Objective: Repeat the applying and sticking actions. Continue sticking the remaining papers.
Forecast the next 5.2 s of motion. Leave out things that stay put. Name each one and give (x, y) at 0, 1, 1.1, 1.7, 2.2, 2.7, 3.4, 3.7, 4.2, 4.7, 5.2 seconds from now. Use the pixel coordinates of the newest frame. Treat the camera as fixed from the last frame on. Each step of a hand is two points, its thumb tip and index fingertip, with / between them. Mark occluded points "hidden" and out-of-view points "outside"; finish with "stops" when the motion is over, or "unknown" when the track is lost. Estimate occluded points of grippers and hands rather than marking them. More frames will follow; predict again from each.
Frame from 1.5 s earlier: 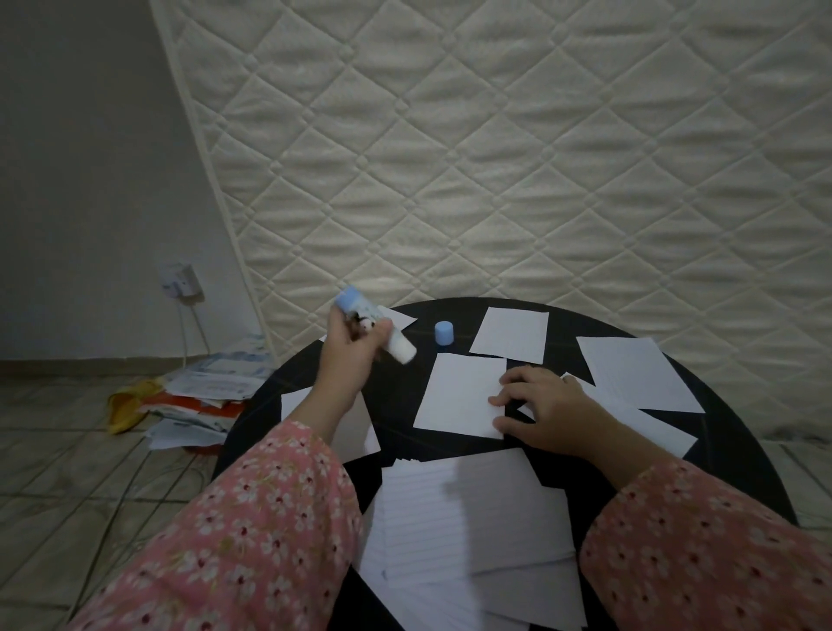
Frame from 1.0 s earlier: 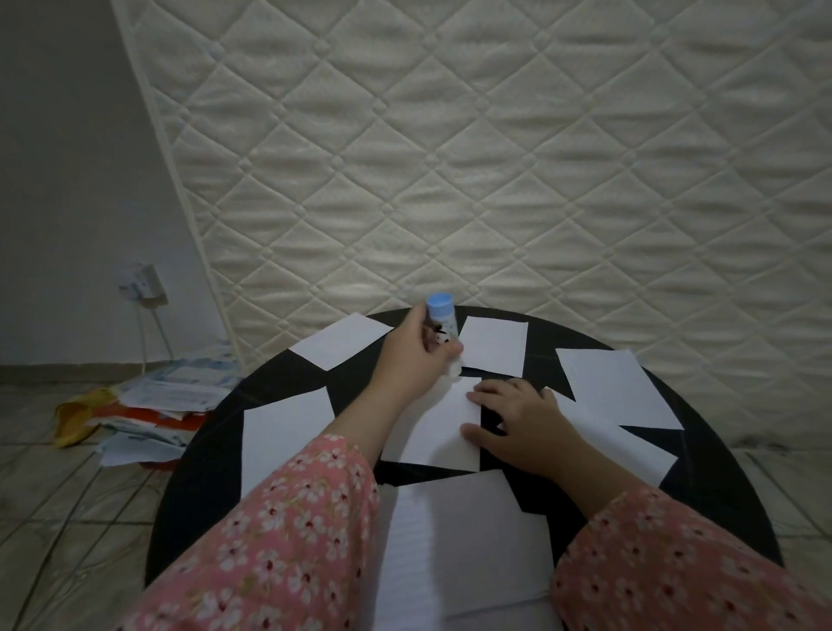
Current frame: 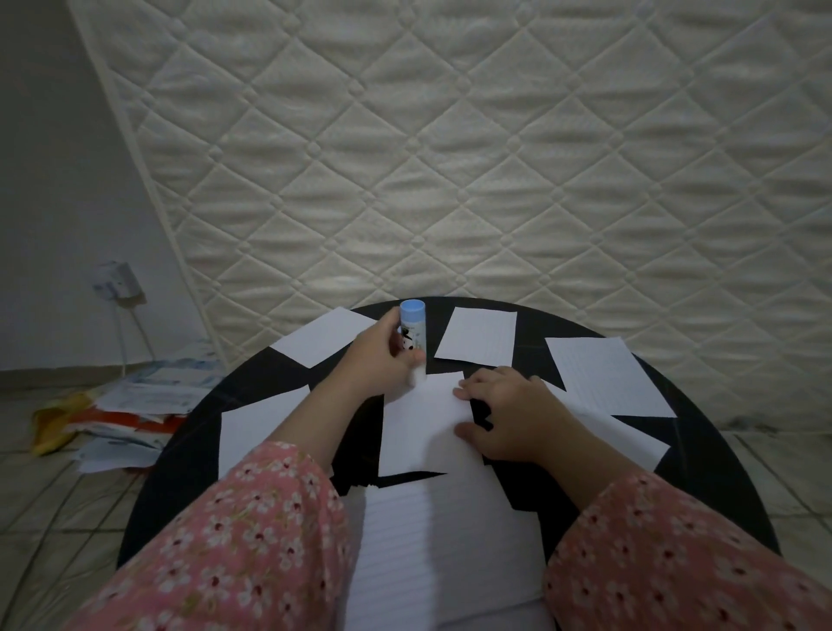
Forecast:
blue and white glue stick: (413, 338) (334, 328) (323, 327) (336, 343) stops
white paper sheet: (426, 423) (429, 421) (428, 421) (428, 429) (435, 429) (426, 419) (431, 423) (420, 443) (420, 443) (420, 443) hidden
white paper sheet: (605, 428) (605, 428) (605, 428) (605, 428) (569, 441) (559, 436) (492, 381) (435, 384) (435, 397) (433, 413) (438, 424)
left hand: (422, 349)/(419, 316) (341, 350)/(334, 310) (350, 345)/(330, 312) (353, 342)/(336, 342) (396, 389)/(381, 389) (405, 421)/(407, 388) (410, 363)/(410, 381) (408, 357)/(411, 360) (385, 373)/(389, 363) (387, 386)/(390, 377) (437, 399)/(444, 380)
right hand: (453, 423)/(452, 381) (451, 418)/(451, 379) (452, 419)/(452, 379) (457, 413)/(440, 379) (533, 410)/(522, 375) (550, 446)/(535, 400) (487, 384)/(479, 356) (449, 406)/(442, 347) (473, 383)/(490, 365) (470, 401)/(492, 380) (434, 409)/(436, 383)

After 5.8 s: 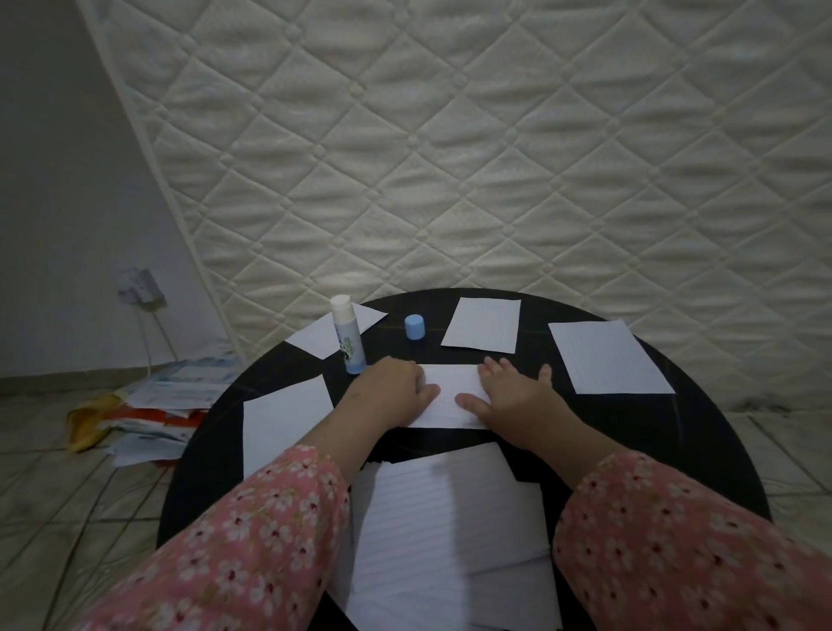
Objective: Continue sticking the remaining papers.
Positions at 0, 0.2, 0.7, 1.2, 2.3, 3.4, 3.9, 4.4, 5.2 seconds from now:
blue and white glue stick: (348, 334) (348, 334) (348, 334) (348, 334) (348, 334) (348, 334) (348, 334) (349, 326) (415, 334)
white paper sheet: (449, 396) (453, 394) (450, 395) (450, 395) (448, 396) (435, 358) (438, 480) (443, 496) (443, 496)
white paper sheet: (285, 422) (285, 422) (285, 422) (285, 422) (285, 422) (285, 422) (224, 504) (213, 430) (315, 424)
left hand: (439, 381)/(417, 386) (463, 398)/(447, 371) (417, 417)/(415, 376) (415, 394)/(419, 373) (421, 414)/(413, 387) (350, 340)/(329, 334) (318, 454)/(302, 408) (323, 434)/(311, 392) (406, 402)/(363, 391)
right hand: (459, 392)/(478, 361) (455, 409)/(457, 374) (498, 412)/(481, 370) (496, 392)/(476, 373) (477, 407)/(483, 367) (468, 344)/(479, 313) (466, 473)/(449, 411) (368, 349)/(400, 308) (420, 335)/(436, 317)

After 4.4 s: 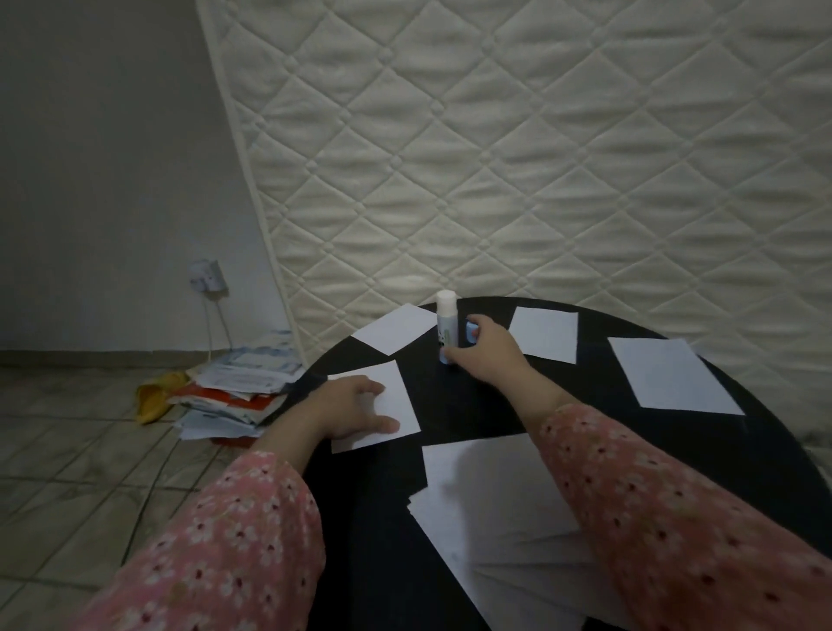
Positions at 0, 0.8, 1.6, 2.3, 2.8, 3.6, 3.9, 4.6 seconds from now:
blue and white glue stick: (447, 327) (523, 337) (581, 352) (502, 359) (550, 389) (500, 380) (463, 378) (406, 313)
white paper sheet: (373, 405) (453, 409) (546, 398) (525, 403) (532, 414) (528, 406) (518, 408) (514, 404)
left hand: (398, 426)/(383, 385) (476, 402)/(432, 389) (511, 405)/(472, 380) (477, 324)/(471, 327) (533, 370)/(521, 355) (489, 368)/(478, 349) (462, 364)/(446, 339) (387, 281)/(374, 292)
right hand: (442, 349)/(470, 314) (498, 340)/(511, 324) (526, 352)/(537, 340) (528, 416)/(522, 386) (530, 425)/(521, 394) (531, 424)/(524, 391) stops

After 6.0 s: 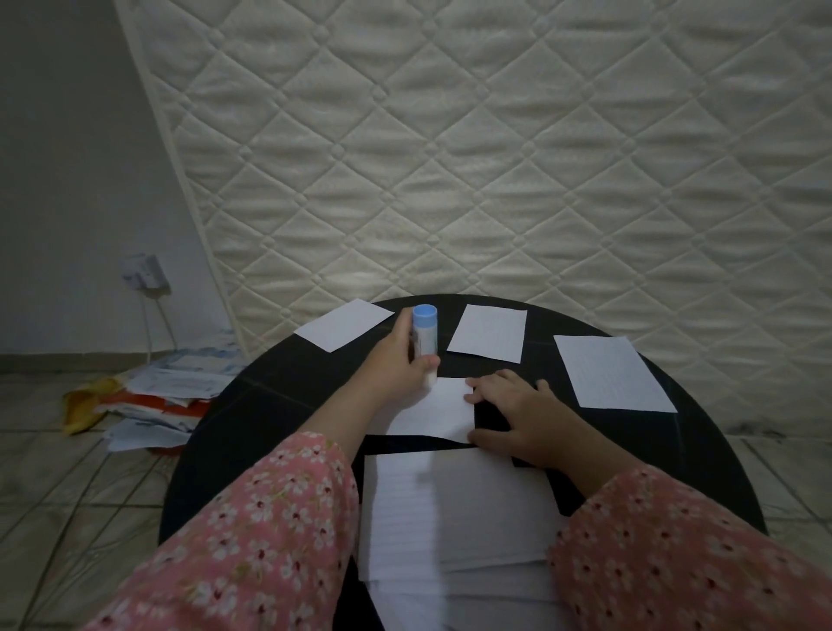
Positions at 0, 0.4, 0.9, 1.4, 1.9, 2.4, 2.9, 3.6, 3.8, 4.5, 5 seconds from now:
blue and white glue stick: (425, 343) (382, 344) (317, 323) (363, 325) (434, 370) (449, 378) (398, 371) (358, 323) (406, 325) (421, 336) (380, 350)
white paper sheet: (424, 410) (415, 407) (417, 400) (416, 400) (450, 389) (449, 402) (429, 388) (419, 409) stops
left hand: (437, 355)/(428, 315) (395, 352)/(378, 313) (327, 318)/(297, 310) (375, 322)/(348, 300) (447, 379)/(434, 332) (461, 395)/(454, 338) (410, 385)/(406, 337) (370, 315)/(342, 301) (423, 326)/(404, 299) (432, 344)/(423, 308) (393, 357)/(384, 317)
right hand: (468, 431)/(463, 391) (468, 431)/(463, 392) (468, 433)/(465, 394) (466, 392)/(443, 381) (459, 414)/(455, 388) (460, 414)/(456, 392) (459, 413)/(456, 390) (452, 414)/(456, 397) (458, 392)/(455, 362) (440, 405)/(434, 370) (439, 404)/(433, 370)

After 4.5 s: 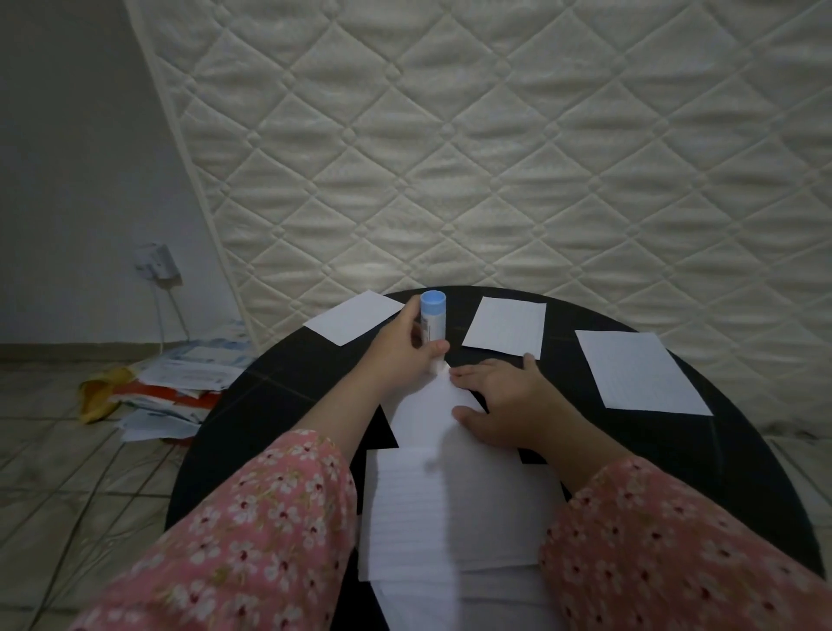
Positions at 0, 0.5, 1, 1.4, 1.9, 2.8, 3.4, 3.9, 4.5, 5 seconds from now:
blue and white glue stick: (434, 330) (391, 345) (336, 308) (355, 318) (358, 342) (355, 331) stops
white paper sheet: (432, 411) (429, 411) (426, 409) (456, 394) (445, 393) (461, 401) (456, 393) (468, 411) stops
white paper sheet: (507, 325) (507, 325) (507, 325) (507, 325) (507, 325) (506, 326) (502, 335) (471, 319) (457, 348) (454, 379)
left hand: (446, 340)/(437, 301) (404, 353)/(395, 310) (339, 298)/(341, 281) (371, 337)/(354, 306) (374, 340)/(361, 343) (446, 399)/(444, 366) (445, 402)/(432, 369) (453, 323)/(450, 342) (413, 338)/(421, 334) (413, 361)/(408, 350)
right hand: (454, 404)/(447, 367) (453, 402)/(447, 366) (454, 404)/(451, 364) (480, 388)/(485, 350) (458, 395)/(454, 375) (522, 354)/(521, 338) (499, 357)/(498, 336) (477, 323)/(479, 315) (516, 344)/(512, 347) (501, 376)/(510, 377)

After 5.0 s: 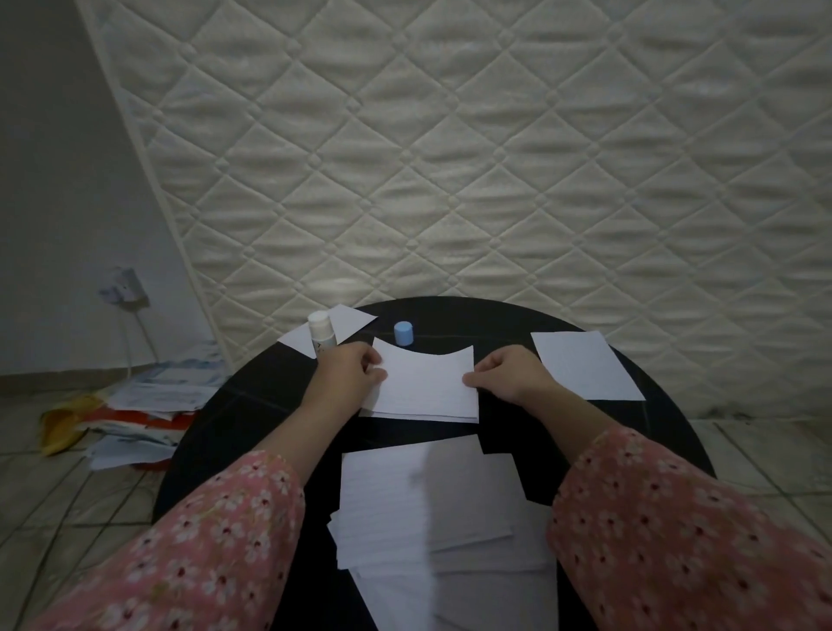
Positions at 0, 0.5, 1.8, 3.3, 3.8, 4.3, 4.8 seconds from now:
blue and white glue stick: (324, 338) (324, 338) (324, 338) (324, 338) (324, 338) (328, 349) (353, 335)
white paper sheet: (421, 383) (426, 390) (433, 393) (433, 399) (425, 402) (427, 397) (425, 376)
left hand: (382, 368)/(378, 358) (387, 374)/(380, 364) (428, 388)/(410, 371) (397, 424)/(402, 387) (403, 401)/(394, 385) (345, 358)/(312, 345) (371, 343)/(346, 328)
right hand: (463, 376)/(471, 377) (468, 384)/(478, 379) (434, 394)/(453, 359) (479, 412)/(459, 376) (447, 412)/(456, 369) (451, 393)/(474, 366) (459, 358)/(471, 312)

